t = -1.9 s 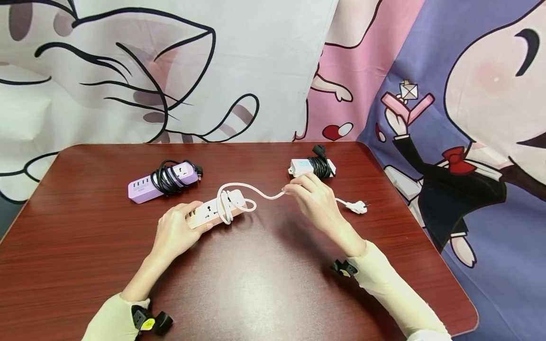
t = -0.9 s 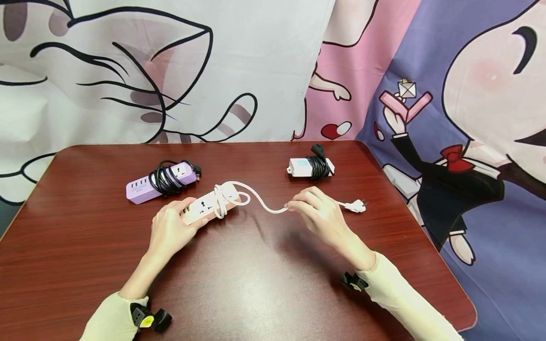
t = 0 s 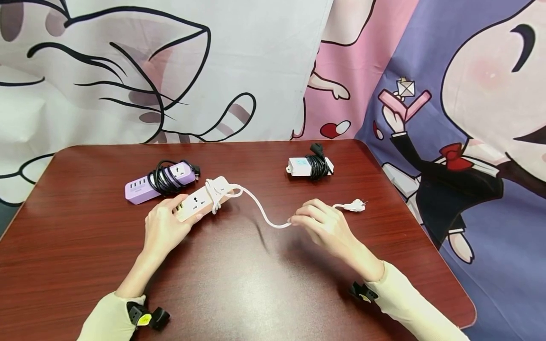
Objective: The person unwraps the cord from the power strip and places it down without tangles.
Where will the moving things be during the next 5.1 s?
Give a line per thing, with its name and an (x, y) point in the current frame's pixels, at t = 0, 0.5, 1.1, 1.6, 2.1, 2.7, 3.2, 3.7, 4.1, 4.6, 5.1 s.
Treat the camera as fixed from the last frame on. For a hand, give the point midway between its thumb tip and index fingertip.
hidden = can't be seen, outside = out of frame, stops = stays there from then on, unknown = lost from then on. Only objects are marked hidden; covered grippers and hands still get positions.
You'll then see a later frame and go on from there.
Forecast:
pink and white power strip with white cord: (202, 199) (197, 196) (195, 195) (197, 197) (204, 202) (214, 207) (221, 213) (221, 215) (219, 217) (216, 216) (211, 213)
left hand: (192, 207) (187, 204) (186, 205) (187, 206) (195, 208) (205, 214) (210, 219) (211, 221) (209, 222) (205, 221) (199, 218)
right hand: (293, 221) (294, 223) (295, 221) (290, 212) (286, 204) (283, 196) (282, 188) (283, 185) (287, 184) (294, 183) (302, 184)

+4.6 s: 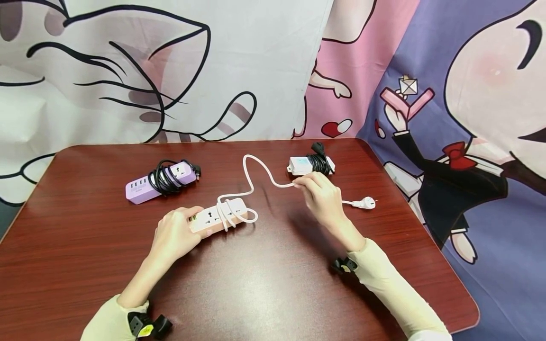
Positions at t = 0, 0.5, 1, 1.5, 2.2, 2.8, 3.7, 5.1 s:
pink and white power strip with white cord: (217, 216) (212, 213) (205, 207) (206, 207) (208, 207) (208, 207) (211, 207) (215, 208)
left hand: (205, 221) (200, 218) (193, 214) (192, 213) (194, 213) (195, 214) (198, 213) (202, 215)
right hand: (295, 183) (303, 184) (296, 194) (291, 200) (285, 206) (280, 218) (264, 186) (261, 187)

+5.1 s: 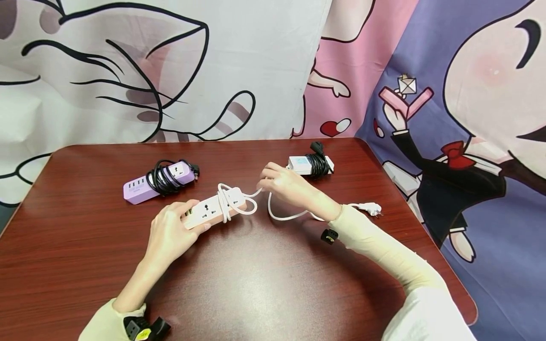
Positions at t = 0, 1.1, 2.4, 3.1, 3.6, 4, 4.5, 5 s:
pink and white power strip with white cord: (214, 208) (211, 208) (201, 197) (195, 191) (199, 194) (203, 197) (209, 200) (217, 206)
left hand: (201, 215) (199, 216) (191, 206) (184, 202) (187, 203) (194, 206) (198, 207) (207, 212)
right hand: (261, 187) (271, 189) (283, 205) (288, 204) (286, 195) (282, 189) (279, 185) (277, 181)

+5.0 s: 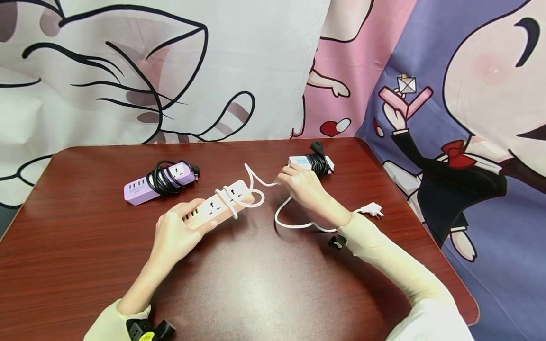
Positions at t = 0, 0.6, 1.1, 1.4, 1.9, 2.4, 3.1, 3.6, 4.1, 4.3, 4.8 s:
pink and white power strip with white cord: (217, 207) (227, 215) (226, 216) (224, 216) (221, 214) (216, 210) (208, 202) (203, 197) (200, 194) (198, 193) (196, 191)
left hand: (207, 213) (216, 220) (214, 223) (211, 222) (209, 219) (205, 217) (197, 210) (193, 205) (188, 203) (186, 202) (183, 200)
right hand: (276, 181) (279, 178) (277, 177) (278, 175) (278, 175) (282, 177) (286, 185) (284, 192) (285, 200) (286, 202) (288, 206)

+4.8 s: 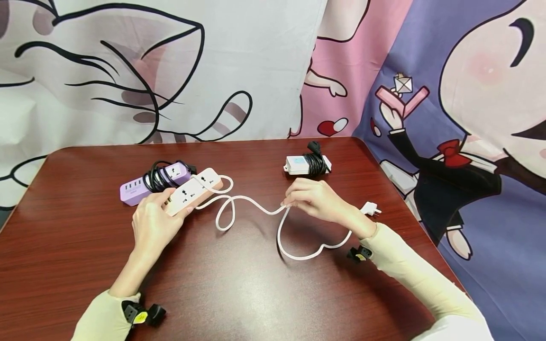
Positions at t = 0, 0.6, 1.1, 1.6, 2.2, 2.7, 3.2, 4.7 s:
pink and white power strip with white cord: (193, 191) (194, 188) (198, 186) (202, 188) (205, 187) (206, 184) (209, 182) (209, 203)
left hand: (180, 200) (181, 196) (184, 195) (189, 195) (191, 194) (193, 193) (195, 190) (197, 208)
right hand: (286, 206) (286, 194) (282, 187) (281, 186) (270, 179) (249, 179) (237, 184) (242, 178)

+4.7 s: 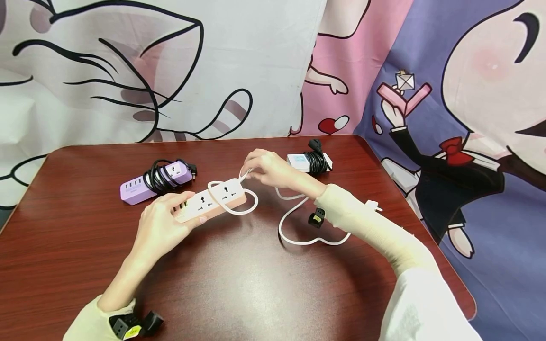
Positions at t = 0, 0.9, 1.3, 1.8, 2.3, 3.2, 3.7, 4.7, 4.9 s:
pink and white power strip with white cord: (209, 202) (202, 204) (188, 208) (168, 217) (146, 232) (124, 242) (124, 242) (128, 239) (130, 237)
left hand: (197, 207) (189, 212) (175, 214) (155, 222) (134, 236) (109, 249) (106, 251) (115, 243) (116, 242)
right hand: (242, 176) (253, 176) (258, 182) (265, 190) (266, 198) (253, 215) (245, 211) (234, 211) (232, 210)

